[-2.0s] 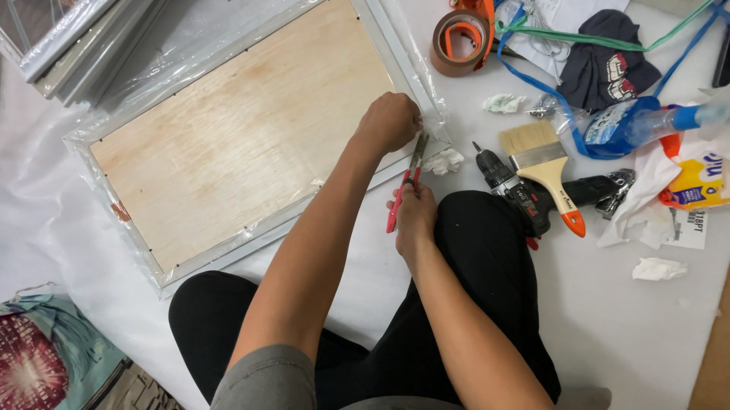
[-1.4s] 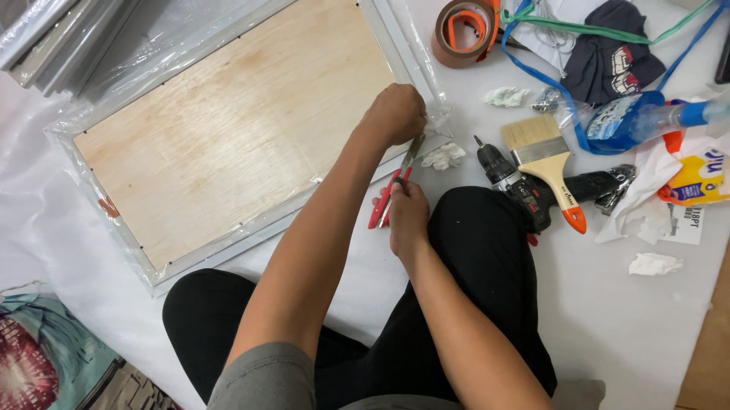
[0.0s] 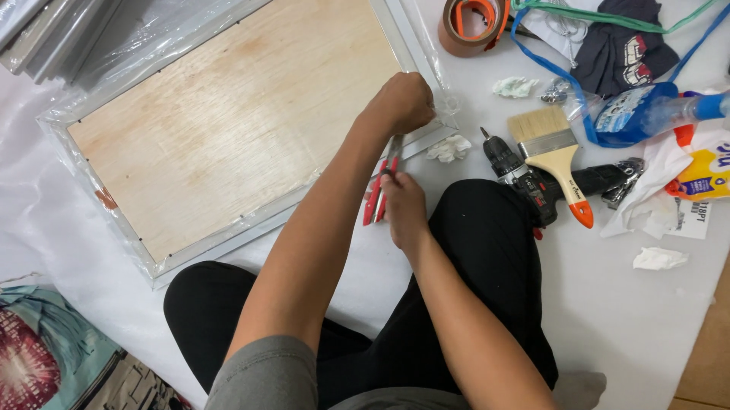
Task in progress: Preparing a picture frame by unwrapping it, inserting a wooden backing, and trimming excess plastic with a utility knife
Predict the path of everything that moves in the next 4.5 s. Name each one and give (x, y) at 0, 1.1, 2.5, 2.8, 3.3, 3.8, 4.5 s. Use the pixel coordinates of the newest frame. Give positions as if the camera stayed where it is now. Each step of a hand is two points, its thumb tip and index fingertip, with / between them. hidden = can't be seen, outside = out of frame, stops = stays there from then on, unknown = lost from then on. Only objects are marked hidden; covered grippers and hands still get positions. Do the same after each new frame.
red utility knife: (382, 182) (341, 212) (347, 207) (345, 208) (312, 245) (302, 263) (291, 247)
clear plastic wrap: (437, 116) (382, 132) (322, 154) (339, 158) (356, 162) (353, 166) (312, 195)
left hand: (419, 114)/(423, 116) (361, 135)/(362, 133) (308, 152)/(297, 129) (334, 170)/(332, 158) (346, 171)/(346, 168) (339, 188)/(337, 161) (301, 204)/(301, 200)
right hand: (386, 181)/(380, 175) (335, 202)/(341, 199) (349, 202)/(346, 205) (340, 212)/(341, 212) (309, 231)/(312, 229) (296, 243)/(299, 241) (282, 244)/(288, 241)

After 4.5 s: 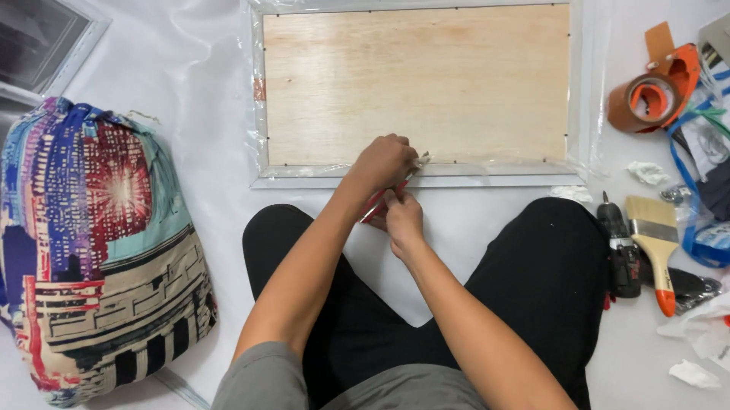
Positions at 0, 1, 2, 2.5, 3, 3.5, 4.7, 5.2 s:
red utility knife: (388, 196) hidden (372, 198) (346, 210) (343, 209) (308, 190) (315, 187) (297, 190)
clear plastic wrap: (424, 163) (421, 155) (361, 160) (373, 162) (363, 158) stops
left hand: (411, 166)/(411, 163) (415, 157)/(418, 145) (356, 155)/(359, 144) (365, 152)/(367, 154) (361, 151)/(361, 150) (359, 153)/(359, 153) (348, 148)/(353, 150) (354, 151)/(355, 148)
right hand: (386, 188)/(384, 190) (362, 202)/(363, 202) (375, 197)/(375, 201) (345, 194)/(344, 200) (344, 197)/(344, 201) (323, 198)/(330, 188) (363, 193)/(364, 193) (321, 213)/(323, 215)

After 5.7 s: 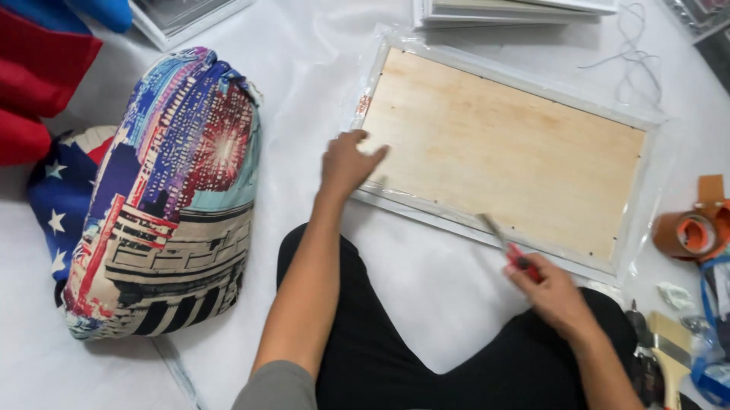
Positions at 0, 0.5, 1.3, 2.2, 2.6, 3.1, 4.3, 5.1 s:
white picture frame with plywood backing: (500, 156) (510, 161) (491, 138) (532, 131) stops
red utility knife: (513, 253) (661, 269) (645, 262) (697, 212) (720, 195) (725, 177) (675, 178) (676, 172)
clear plastic wrap: (479, 222) (479, 222) (479, 222) (479, 222) (479, 222) (641, 138) (638, 133) (634, 133)
left hand: (386, 157)/(365, 142) (365, 167)/(341, 166) (343, 109)/(304, 105) (661, 215)/(622, 187) (697, 185)/(670, 129) (662, 149)/(649, 122) (680, 131)/(661, 129) (655, 138)/(649, 132)
right hand: (507, 266)/(512, 271) (650, 272)/(641, 293) (634, 266)/(628, 278) (659, 207)/(673, 214) outside/(711, 194) (724, 190)/(727, 188) (682, 198)/(686, 186) (677, 188)/(682, 176)

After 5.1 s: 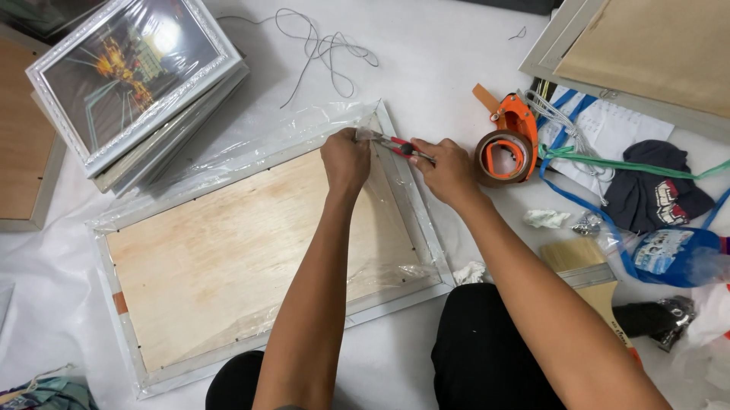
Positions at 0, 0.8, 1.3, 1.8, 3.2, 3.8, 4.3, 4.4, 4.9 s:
red utility knife: (404, 147) (419, 188) (427, 202) (441, 231) (460, 244) (458, 240) stops
clear plastic wrap: (363, 134) (367, 136) (395, 201) (396, 200) (405, 245) (400, 244) (385, 243) (392, 246) (398, 245)
left hand: (363, 140)/(361, 134) (366, 138)/(365, 133) (392, 207)/(380, 210) (388, 202)/(386, 201) (406, 255)/(399, 253) (409, 260)/(402, 257) (402, 251)/(392, 253) (412, 250)/(397, 253) (412, 254)/(401, 254)
right hand: (416, 159)/(414, 142) (433, 196)/(428, 183) (441, 217)/(438, 198) (454, 240)/(446, 224) (475, 254)/(472, 236) (475, 252)/(472, 234) (477, 251)/(473, 234) (478, 251)/(473, 234) (471, 249)/(465, 233)

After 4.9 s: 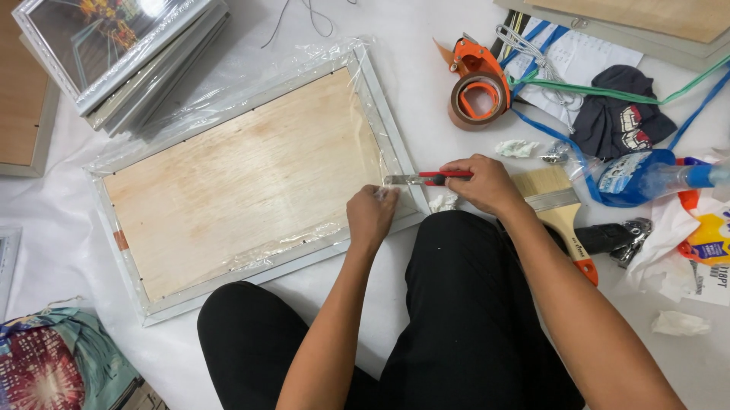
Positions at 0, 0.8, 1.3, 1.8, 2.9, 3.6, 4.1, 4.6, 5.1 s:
white picture frame with plywood backing: (250, 183) (250, 183) (250, 183) (250, 183) (250, 183) (250, 183) (258, 196) (265, 183) (203, 149)
red utility knife: (433, 178) (433, 183) (420, 186) (453, 166) (346, 186) (254, 113) (237, 103) (207, 99) (131, 17)
clear plastic wrap: (383, 191) (389, 193) (388, 193) (333, 198) outside (223, 207) (307, 177) (303, 166) (270, 145)
left hand: (391, 192)/(382, 195) (395, 199)/(387, 199) (391, 200)/(385, 199) (336, 193)/(335, 193) outside (198, 306)/(205, 287) (291, 238)/(315, 246) (308, 230)/(329, 252) (245, 227)/(257, 242)
right hand: (449, 186)/(444, 172) (448, 189)/(443, 175) (435, 192)/(428, 178) (466, 178)/(465, 164) (336, 211)/(332, 206) (236, 157)/(239, 143) (256, 106)/(237, 92) (228, 104)/(228, 110) (143, 31)/(144, 24)

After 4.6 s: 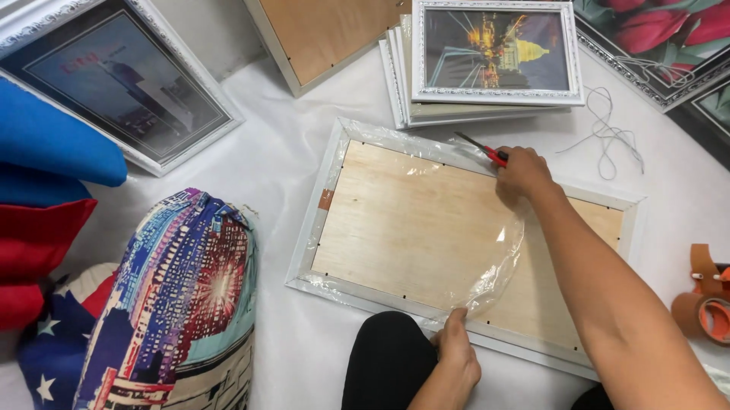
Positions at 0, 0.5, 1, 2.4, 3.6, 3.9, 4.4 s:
white picture frame with plywood backing: (465, 245) (508, 210) (641, 236) (465, 235) (470, 254) stops
red utility knife: (493, 154) (611, 110) outside (476, 351) outside outside outside
clear plastic wrap: (500, 256) (548, 247) (555, 230) (459, 219) (428, 239) (427, 223) (427, 223)
left hand: (465, 310)/(448, 333) (463, 284)/(433, 291) (606, 81)/(485, 64) (492, 154)/(487, 139) (496, 346)/(488, 334) (520, 333)/(475, 292) (558, 352)/(563, 339)
right hand: (508, 173)/(497, 174) (608, 125)/(609, 120) outside (458, 345)/(444, 331) outside outside outside/(626, 409)

